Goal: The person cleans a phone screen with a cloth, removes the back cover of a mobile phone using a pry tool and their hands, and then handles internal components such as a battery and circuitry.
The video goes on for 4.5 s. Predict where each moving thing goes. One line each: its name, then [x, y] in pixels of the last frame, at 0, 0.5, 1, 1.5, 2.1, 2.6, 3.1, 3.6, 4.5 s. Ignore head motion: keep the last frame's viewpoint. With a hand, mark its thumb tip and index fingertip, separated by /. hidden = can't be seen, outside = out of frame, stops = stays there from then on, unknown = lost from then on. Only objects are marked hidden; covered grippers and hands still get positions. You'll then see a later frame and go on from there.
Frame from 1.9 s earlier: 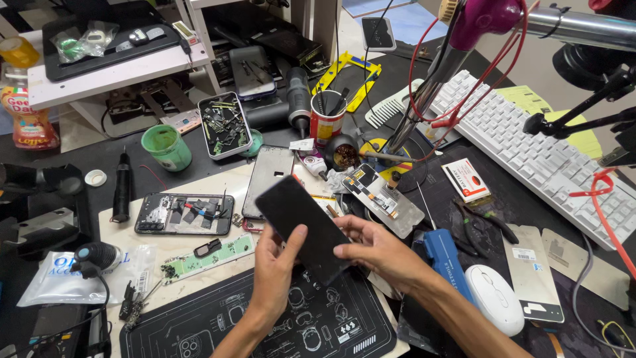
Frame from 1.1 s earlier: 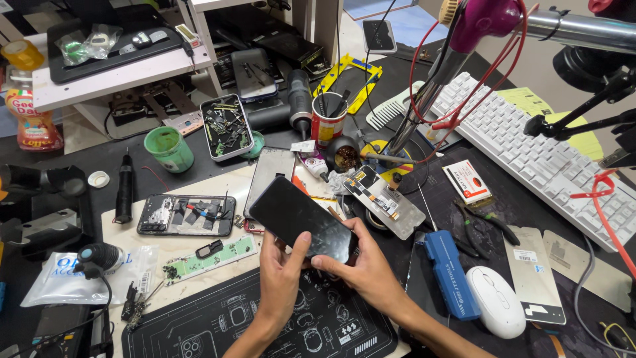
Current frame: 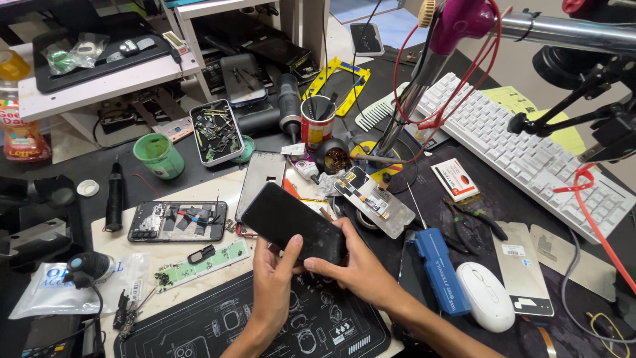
black smartphone with blue edges: [294, 227] [300, 254] [309, 264] [316, 272] [325, 296] [413, 297] [542, 304] [528, 279] [493, 268]
crumpled white cleaning cloth: [328, 185] [328, 185] [328, 185] [317, 185] [399, 239] [510, 292] outside hidden hidden
green glass dispenser bottle with metal lid: hidden hidden hidden hidden hidden outside outside outside [561, 258]
left hand: [296, 238]/[292, 222] [295, 251]/[298, 224] [305, 262]/[300, 219] [311, 270]/[315, 230] [324, 291]/[343, 253] [415, 285]/[432, 251] [545, 288]/[568, 263] [531, 263]/[551, 246] [487, 251]/[507, 222]
right hand: [312, 267]/[324, 238] [347, 225]/[342, 216] [335, 206]/[324, 180] [336, 175]/[334, 174] [387, 227]/[374, 226] [478, 290]/[483, 272] outside outside [553, 268]/[584, 256]

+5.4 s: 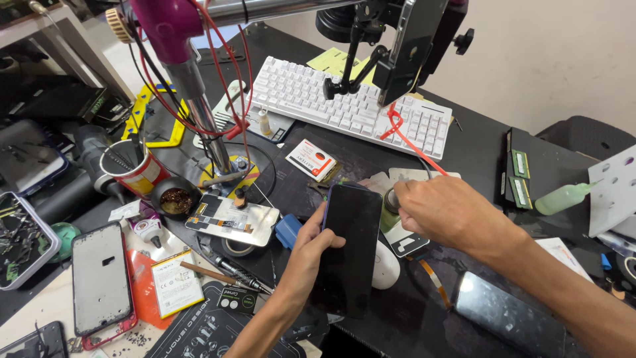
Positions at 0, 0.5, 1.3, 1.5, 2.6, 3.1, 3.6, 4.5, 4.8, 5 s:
black smartphone with blue edges: [348, 249] [348, 251] [338, 245] [336, 241] [347, 253] [353, 265] [330, 246] [332, 243] [331, 241] [325, 241]
crumpled white cleaning cloth: hidden [423, 183] [416, 199] [405, 193] [356, 228] [346, 244] [320, 306] [325, 282] [326, 279] [334, 291]
left hand: [336, 234]/[344, 194] [336, 235]/[347, 197] [327, 233]/[339, 198] [323, 232]/[335, 195] [316, 211]/[364, 223] [323, 220]/[363, 230] [294, 201]/[352, 230] [295, 204]/[350, 226] [295, 203]/[347, 221] [290, 201]/[346, 224]
right hand: [406, 209]/[413, 195] [406, 187]/[415, 178] [409, 206]/[402, 188] [408, 205]/[402, 189] [381, 260]/[348, 232] [363, 269]/[340, 248] [348, 310]/[320, 291] [344, 302]/[329, 283] [347, 301]/[330, 284] [349, 308]/[330, 290]

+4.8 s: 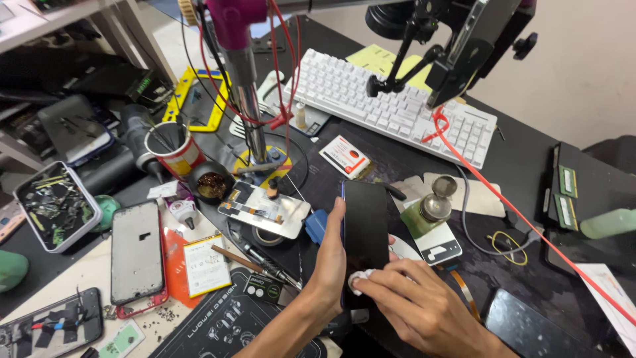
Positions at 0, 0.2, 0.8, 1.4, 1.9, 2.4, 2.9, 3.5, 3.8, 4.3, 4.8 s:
black smartphone with blue edges: [366, 244] [360, 244] [363, 245] [366, 248] [367, 245] [379, 259] [378, 258] [392, 289] [389, 279] [384, 276] [388, 281]
crumpled white cleaning cloth: [360, 280] [366, 293] [361, 288] [359, 298] [357, 295] [403, 243] [366, 303] [397, 224] [395, 220] [406, 235] [403, 231]
left hand: [334, 202]/[383, 226] [329, 200]/[382, 229] [330, 202]/[382, 229] [333, 204]/[386, 228] [335, 200]/[388, 226] [356, 206]/[404, 238] [356, 212]/[402, 236] [367, 227]/[420, 274] [364, 220]/[416, 274] [356, 210]/[409, 235] [365, 215]/[414, 240]
right hand: [378, 306]/[364, 286] [380, 312]/[364, 292] [378, 309]/[364, 289] [380, 321]/[359, 299] [379, 322]/[359, 295] [413, 268]/[403, 242] [395, 315]/[377, 296] [401, 254]/[392, 232] [407, 253]/[397, 232] [418, 260]/[408, 238] [421, 250]/[410, 228]

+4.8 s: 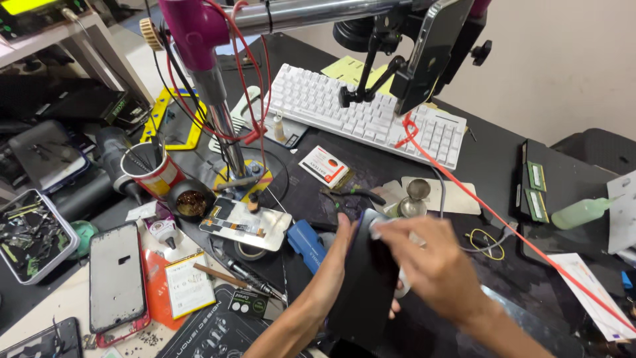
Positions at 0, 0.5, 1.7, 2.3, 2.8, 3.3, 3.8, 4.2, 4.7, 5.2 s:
black smartphone with blue edges: [366, 278] [372, 290] [361, 269] [356, 263] [363, 265] [402, 240] [415, 236] [361, 255] [251, 289] [209, 331]
crumpled white cleaning cloth: [377, 228] [383, 221] hidden [432, 224] [427, 229] [547, 202] [533, 181] [548, 188] [356, 215] [337, 204]
green glass dispenser bottle with metal lid: [407, 210] [407, 210] [407, 210] [407, 209] [413, 212] [503, 178] [506, 172] [498, 180] stops
left hand: [338, 215]/[390, 236] [354, 225]/[401, 273] [339, 216]/[385, 263] [338, 206]/[383, 247] [344, 208]/[393, 245] [373, 185]/[423, 216] [387, 184]/[438, 220] [323, 204]/[383, 228] [192, 253]/[270, 249] [157, 300]/[227, 286]
right hand: [395, 245]/[383, 224] [397, 244]/[388, 222] [442, 224]/[432, 219] [399, 228]/[424, 180] [402, 228]/[426, 201] [498, 197]/[524, 193] [502, 177]/[528, 172] [510, 180]/[562, 161] [347, 216]/[351, 174] outside/[212, 252]

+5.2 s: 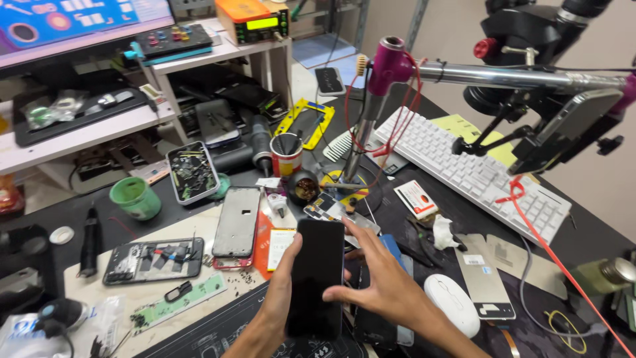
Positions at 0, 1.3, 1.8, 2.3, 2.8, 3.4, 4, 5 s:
black smartphone with blue edges: [317, 278] [305, 299] [308, 300] [284, 283] [257, 284] [268, 253] [289, 251] [300, 256]
left hand: [295, 238]/[336, 253] [272, 264]/[324, 266] [295, 269]/[313, 260] [276, 264]/[272, 241] [232, 256]/[281, 240] [253, 219]/[278, 229] [283, 228]/[286, 223] [259, 232]/[319, 246]
right hand: [325, 298]/[344, 220] [324, 257]/[315, 243] [326, 243]/[321, 249] [349, 225]/[347, 233] [361, 214]/[360, 228] [359, 214]/[352, 217] [321, 270]/[304, 246] [315, 272]/[314, 250]

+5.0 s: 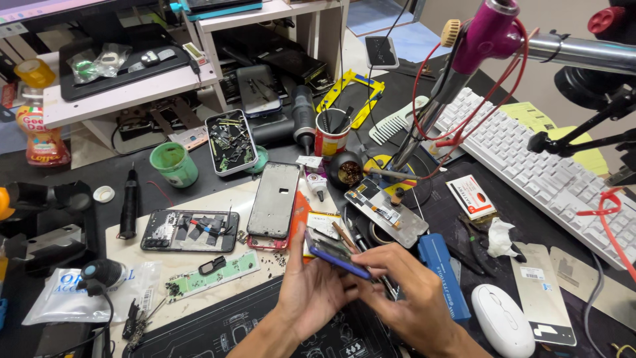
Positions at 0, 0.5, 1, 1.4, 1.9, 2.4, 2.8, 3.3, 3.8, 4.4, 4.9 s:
black smartphone with blue edges: [340, 259] [354, 241] [328, 239] [326, 293] [327, 303] [321, 306] [327, 311] [398, 327] outside outside outside
left hand: [295, 225]/[361, 247] [358, 270]/[317, 222] [338, 270]/[312, 207] [321, 329]/[313, 260] [319, 343]/[318, 268] [319, 342]/[318, 266] [316, 349]/[319, 269] outside/[407, 283] outside outside outside
right hand: [357, 280]/[359, 255] [379, 259]/[389, 253] [398, 234]/[387, 226] [376, 241]/[395, 250] [352, 261]/[354, 254] [360, 272]/[358, 264] [383, 288]/[374, 273] [577, 326]/[565, 309] outside outside outside

